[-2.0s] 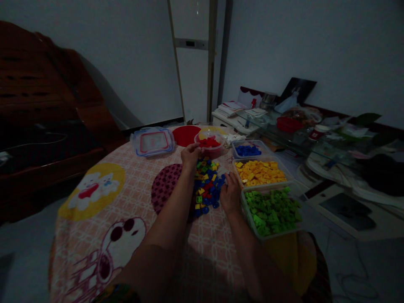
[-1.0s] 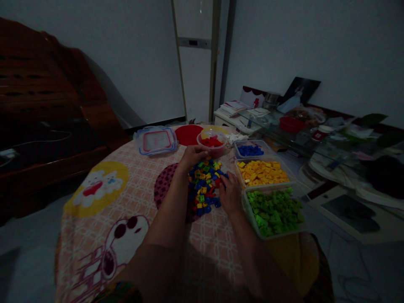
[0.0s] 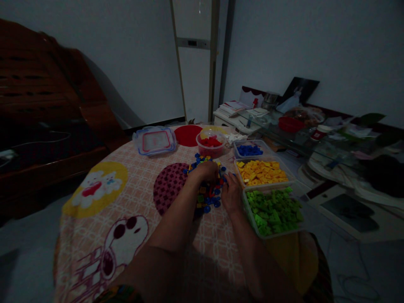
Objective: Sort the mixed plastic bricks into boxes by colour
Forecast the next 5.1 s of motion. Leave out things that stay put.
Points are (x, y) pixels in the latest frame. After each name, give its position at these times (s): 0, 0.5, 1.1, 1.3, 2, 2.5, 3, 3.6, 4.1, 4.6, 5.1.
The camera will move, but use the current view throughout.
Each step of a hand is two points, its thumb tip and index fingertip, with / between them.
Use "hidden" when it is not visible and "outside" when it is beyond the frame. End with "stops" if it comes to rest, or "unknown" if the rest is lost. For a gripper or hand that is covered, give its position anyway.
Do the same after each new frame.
pile of mixed plastic bricks: (208, 190) (208, 190) (208, 190) (208, 190) (208, 190) (208, 190) (208, 190) (208, 190) (208, 190) (208, 190) (202, 181)
small red brick: hidden hidden hidden hidden (219, 176) (212, 151) hidden hidden hidden hidden hidden
left hand: (211, 183)/(214, 182) (215, 161)/(214, 161) (215, 154)/(214, 153) (216, 173)/(215, 173) (218, 177)/(219, 176) (214, 152)/(212, 152) (210, 147)/(208, 142) (219, 182)/(221, 180) (220, 174)/(223, 173) (212, 148)/(210, 141) (184, 139)/(182, 135)
right hand: (225, 183)/(222, 174) (225, 184)/(222, 175) (224, 183)/(220, 175) (223, 184)/(219, 176) (224, 184)/(220, 175) (223, 183)/(220, 176) (223, 183)/(220, 176) (227, 182)/(223, 172) (226, 183)/(223, 173) (225, 183)/(222, 174) (200, 197)/(196, 187)

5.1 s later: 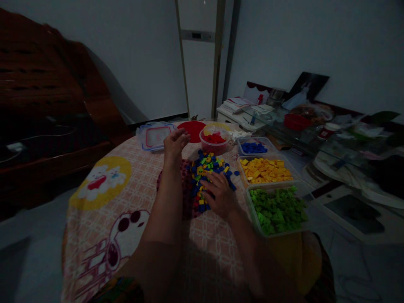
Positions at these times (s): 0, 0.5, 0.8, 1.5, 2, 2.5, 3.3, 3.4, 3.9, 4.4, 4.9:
left hand: (188, 135)/(186, 130) (188, 137)/(188, 134) (189, 151)/(190, 152) (199, 160)/(199, 156) (198, 159)/(200, 156) (203, 162)/(204, 163) (218, 183)/(222, 181) (219, 182)/(222, 180) (224, 176)/(225, 174) (220, 177)/(225, 176) (217, 153)/(219, 152)
right hand: (203, 193)/(199, 183) (219, 182)/(216, 174) (226, 177)/(227, 169) (226, 179)/(224, 171) (231, 181)/(225, 171) (232, 182)/(226, 171) (233, 181)/(227, 171) stops

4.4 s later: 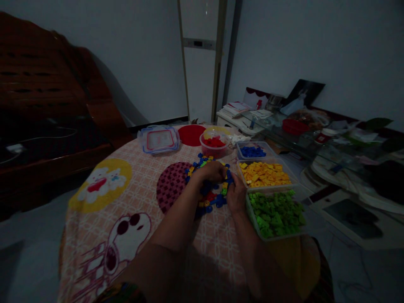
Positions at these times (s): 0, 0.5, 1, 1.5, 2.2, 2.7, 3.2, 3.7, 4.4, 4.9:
small red brick: hidden hidden hidden hidden hidden (214, 162) (208, 147) hidden hidden hidden
left hand: (219, 180)/(224, 180) (217, 157)/(218, 155) (216, 152)/(214, 144) (222, 162)/(223, 161) (223, 188)/(221, 190) (221, 165)/(215, 166) (211, 144)/(210, 147) (206, 144)/(206, 143) (204, 152)/(203, 153) (196, 172)/(195, 172)
right hand: (233, 184)/(229, 172) (232, 184)/(229, 173) (231, 183)/(228, 173) (231, 182)/(224, 177) (233, 184)/(227, 174) (232, 184)/(227, 174) (231, 183)/(226, 173) (221, 184)/(215, 174) (221, 184)/(216, 177) (227, 183)/(223, 175)

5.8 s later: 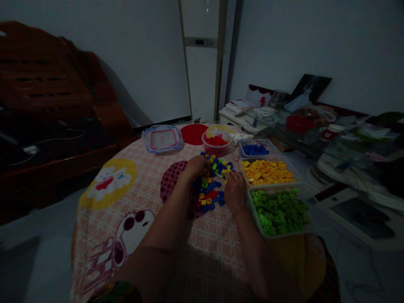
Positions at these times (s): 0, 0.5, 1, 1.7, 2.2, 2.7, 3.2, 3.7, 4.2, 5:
pile of mixed plastic bricks: (211, 181) (211, 181) (211, 181) (211, 181) (212, 175) (211, 179) (213, 177) (211, 177) (212, 174) (217, 170)
left hand: (206, 172)/(210, 172) (208, 173)/(210, 172) (207, 149)/(206, 150) (200, 139)/(199, 133) (185, 137)/(186, 135) (183, 137)/(184, 136) (182, 138)/(184, 136) (180, 136)/(182, 136) (184, 139)/(184, 138) (182, 189)/(180, 187)
right hand: (229, 181)/(225, 173) (228, 182)/(225, 173) (228, 181)/(224, 174) (225, 181)/(221, 173) (205, 189)/(202, 183) (219, 187)/(214, 186) (205, 207)/(206, 214) (197, 209)/(189, 213) (208, 194)/(198, 191) (220, 186)/(211, 183)

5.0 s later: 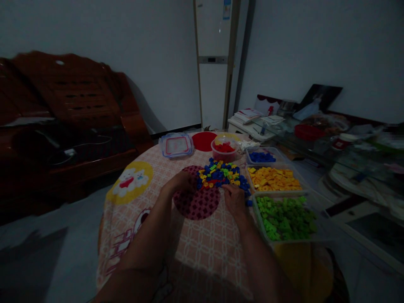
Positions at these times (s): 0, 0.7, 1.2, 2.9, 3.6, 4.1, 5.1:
left hand: (192, 191)/(190, 189) (215, 151)/(214, 150) (201, 184)/(202, 185) (209, 186)/(210, 184) unknown

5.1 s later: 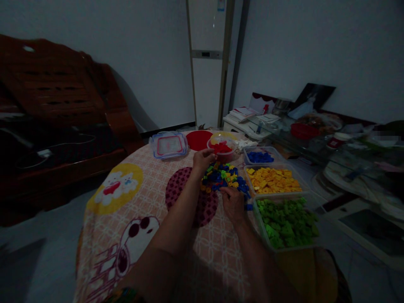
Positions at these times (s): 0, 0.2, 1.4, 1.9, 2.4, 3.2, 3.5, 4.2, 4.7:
small red brick: hidden hidden hidden (215, 184) (215, 184) hidden hidden (215, 156) hidden
left hand: (216, 155)/(216, 151) (216, 156)/(214, 150) (209, 188)/(212, 189) (217, 173)/(217, 171) (218, 156)/(216, 149) (216, 183)/(218, 183) (216, 182)/(218, 182) (216, 155)/(215, 152) (218, 167)/(217, 168)
right hand: (226, 193)/(217, 190) (226, 193)/(217, 190) (226, 191)/(222, 196) stops

